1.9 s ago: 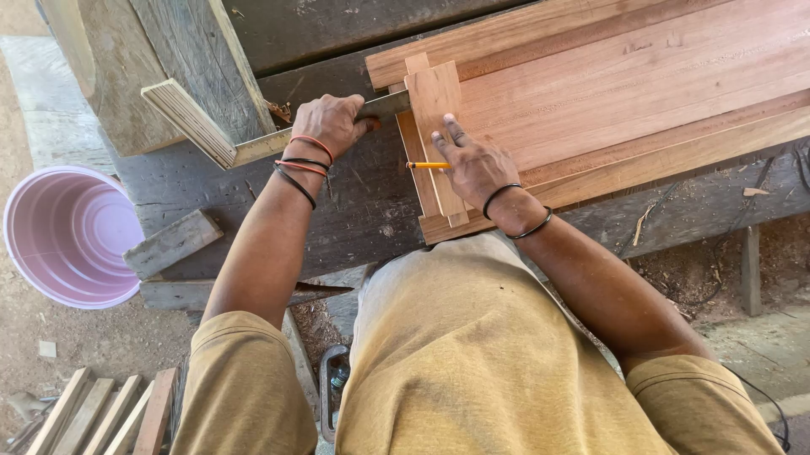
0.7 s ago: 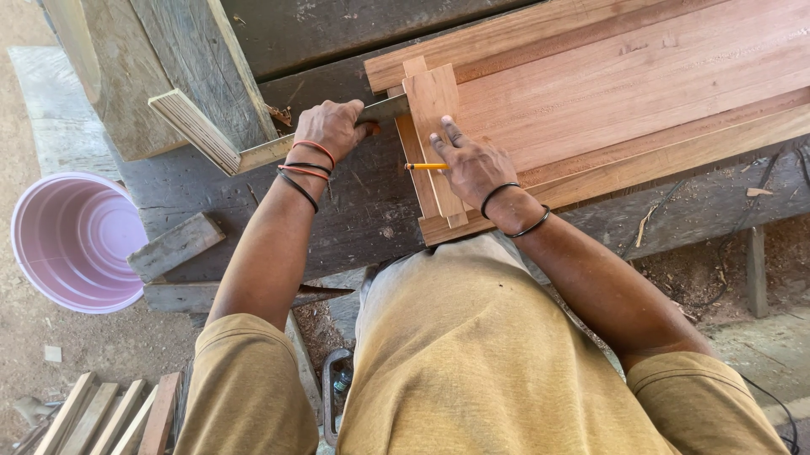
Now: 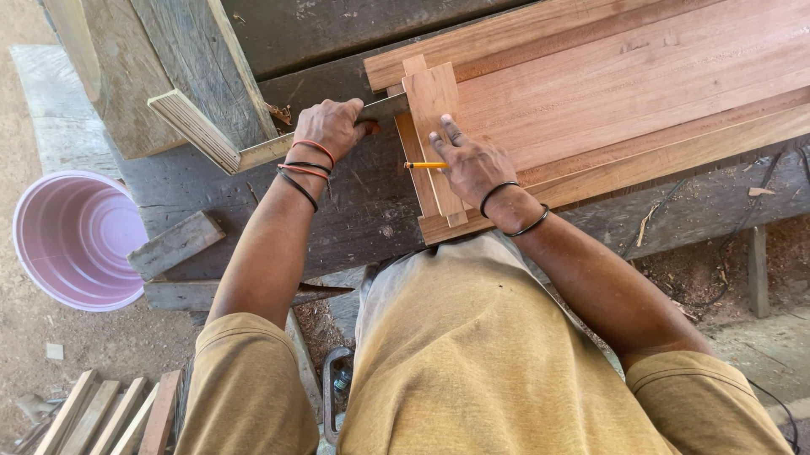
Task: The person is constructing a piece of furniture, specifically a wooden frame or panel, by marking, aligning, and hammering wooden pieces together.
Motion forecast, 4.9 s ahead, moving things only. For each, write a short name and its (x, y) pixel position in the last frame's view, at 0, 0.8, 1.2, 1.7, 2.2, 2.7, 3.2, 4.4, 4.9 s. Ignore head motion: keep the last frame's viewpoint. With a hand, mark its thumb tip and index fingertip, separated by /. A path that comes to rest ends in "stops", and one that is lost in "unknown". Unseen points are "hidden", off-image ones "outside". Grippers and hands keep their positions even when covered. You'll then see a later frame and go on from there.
metal try square: (267, 152) (268, 179) (302, 233) stops
yellow pencil: (428, 166) (425, 163) (424, 162) (423, 162) (423, 162) (495, 136) (506, 181) (502, 183) (501, 172)
left hand: (377, 127)/(355, 121) (378, 160)/(355, 159) (403, 211)/(386, 209) stops
right hand: (445, 168)/(433, 137) (443, 163)/(430, 136) (445, 159)/(428, 133) (441, 162)/(428, 134) (440, 162)/(429, 132) (483, 144)/(491, 134) (530, 183)/(522, 175) (523, 183)/(516, 176) (522, 172)/(514, 166)

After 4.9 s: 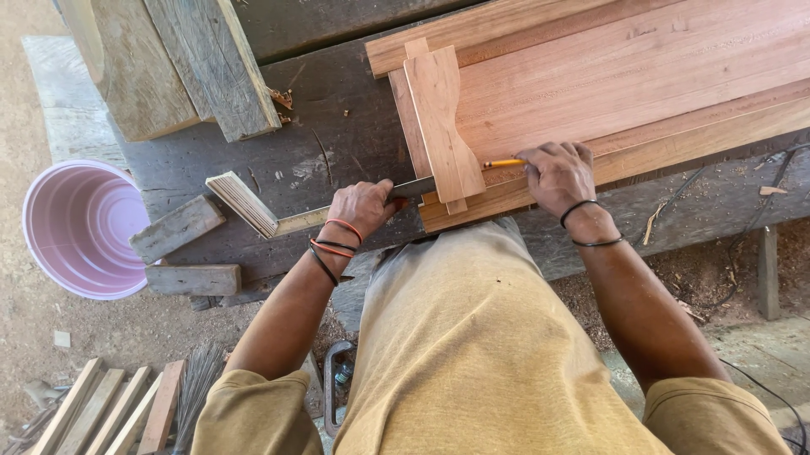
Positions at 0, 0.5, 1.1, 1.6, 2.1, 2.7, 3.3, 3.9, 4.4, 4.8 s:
metal try square: (304, 220) (301, 217) (298, 227) (290, 248) (326, 220) (336, 211) (336, 211) (326, 224) (307, 240) (324, 227)
yellow pencil: (505, 163) (478, 129) (524, 139) (506, 175) (509, 173) (512, 172) (511, 168) (515, 170) (517, 173) (526, 171)
curved wooden template piece: (439, 126) (439, 126) (439, 126) (439, 126) (461, 138) (456, 129) (455, 131) (457, 138) (452, 146) (454, 144)
left hand: (404, 203)/(386, 199) (401, 199)/(384, 195) (397, 208)/(377, 202) (377, 188)/(349, 186) (397, 163)/(366, 134) (476, 144)/(417, 117) (476, 143)/(419, 121) (372, 165)/(336, 146) (369, 191)/(352, 175) (343, 172)/(313, 158)
right hand: (526, 163)/(518, 157) (501, 131)/(492, 124) (522, 148)/(522, 147) (494, 189)/(496, 184) (490, 194)/(497, 184) (489, 196)/(492, 189) (491, 194)/(492, 186) (492, 194)/(491, 187) (494, 198)/(497, 190) (502, 187)/(504, 188)

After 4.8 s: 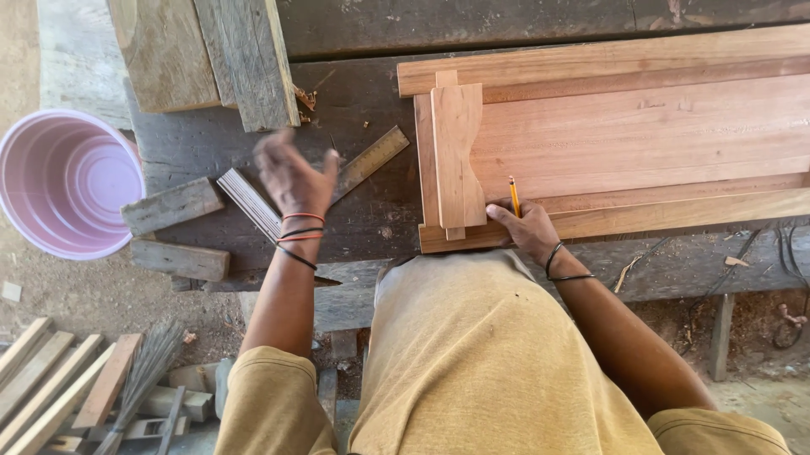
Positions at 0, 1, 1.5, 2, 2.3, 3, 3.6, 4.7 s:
metal try square: (334, 190) (334, 190) (303, 214) (316, 233) (294, 237) stops
left hand: (336, 161)/(309, 140) (315, 161)/(288, 145) (338, 202)/(317, 180) (372, 197)/(347, 196) (385, 224)/(353, 212) stops
right hand: (490, 208)/(491, 210) (502, 209)/(499, 212) (499, 211)/(496, 213) (498, 210)/(494, 208) (492, 212)/(492, 204) (480, 215)/(483, 204) stops

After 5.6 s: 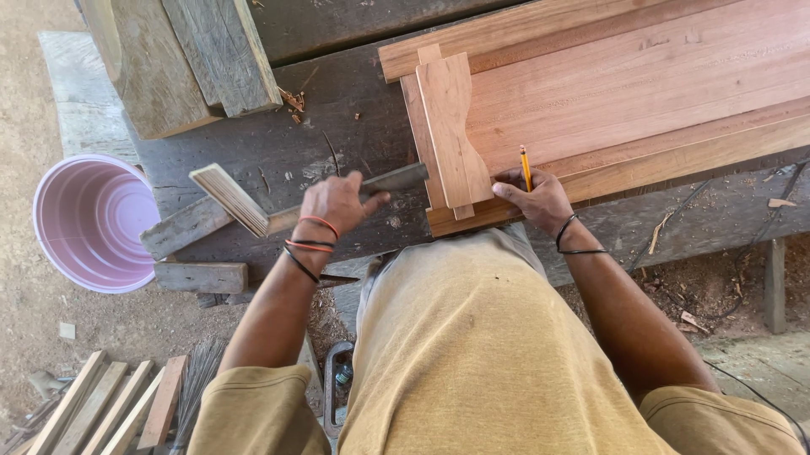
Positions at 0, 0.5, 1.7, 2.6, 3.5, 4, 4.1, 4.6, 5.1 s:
metal try square: (289, 217) (260, 145) (273, 135) (273, 136) (291, 176) (329, 162) (335, 161) (363, 138) (363, 138)
yellow pencil: (525, 169) (532, 171) (527, 176) (524, 177) (535, 173) (604, 133) (609, 129) (611, 111) (588, 114)
left hand: (388, 198)/(357, 199) (370, 126)/(332, 120) (377, 121)/(342, 113) (377, 122)/(343, 115) (371, 118)/(340, 126) (349, 125)/(320, 123) (352, 121)/(321, 120) (441, 127)/(410, 112) (456, 132)/(423, 98)
right hand: (497, 188)/(498, 180) (503, 186)/(502, 181) (498, 192)/(497, 183) (494, 195)/(496, 184) (509, 184)/(507, 175) (584, 140)/(571, 146) (590, 136)/(577, 143) (602, 104)/(578, 117) (565, 125)/(557, 133)

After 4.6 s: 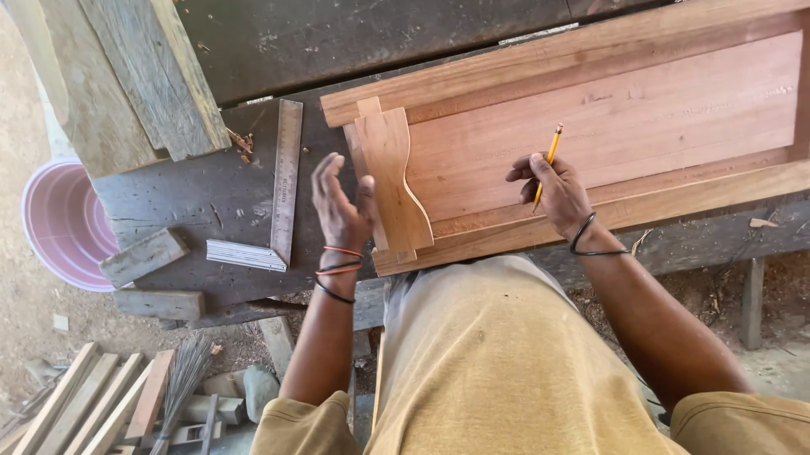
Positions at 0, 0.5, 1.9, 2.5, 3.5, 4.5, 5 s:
yellow pencil: (548, 162) (526, 163) (451, 218) stops
left hand: (370, 176)/(339, 160) (387, 179)/(350, 148) (361, 200)/(393, 168) (370, 200)/(393, 175) (365, 201)/(388, 175) stops
right hand: (538, 155)/(518, 165) (502, 173)/(497, 178) (429, 245)/(431, 237) (427, 245)/(434, 236) (425, 244)/(427, 231) stops

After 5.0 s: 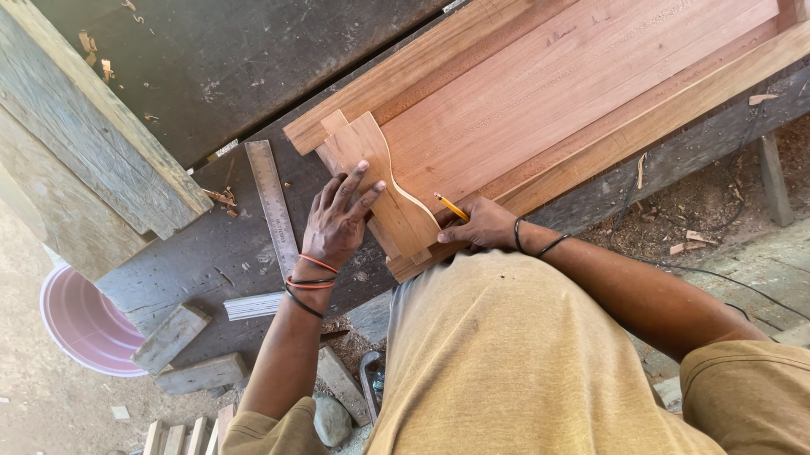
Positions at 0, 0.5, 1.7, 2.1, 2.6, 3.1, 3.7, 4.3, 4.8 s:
yellow pencil: (453, 207) (452, 207) (407, 142) (403, 148) (409, 157) (407, 147) (403, 142) (405, 142) (408, 172)
left hand: (366, 213)/(382, 185) (365, 213)/(381, 186) (392, 226)/(376, 185) stops
right hand: (438, 239)/(437, 227) (438, 239)/(439, 226) (396, 140)/(400, 132) (392, 146)/(396, 137) (399, 158)/(401, 144) (398, 149)/(399, 134) (395, 144)/(395, 128) (396, 145)/(398, 130) (396, 174)/(401, 159)

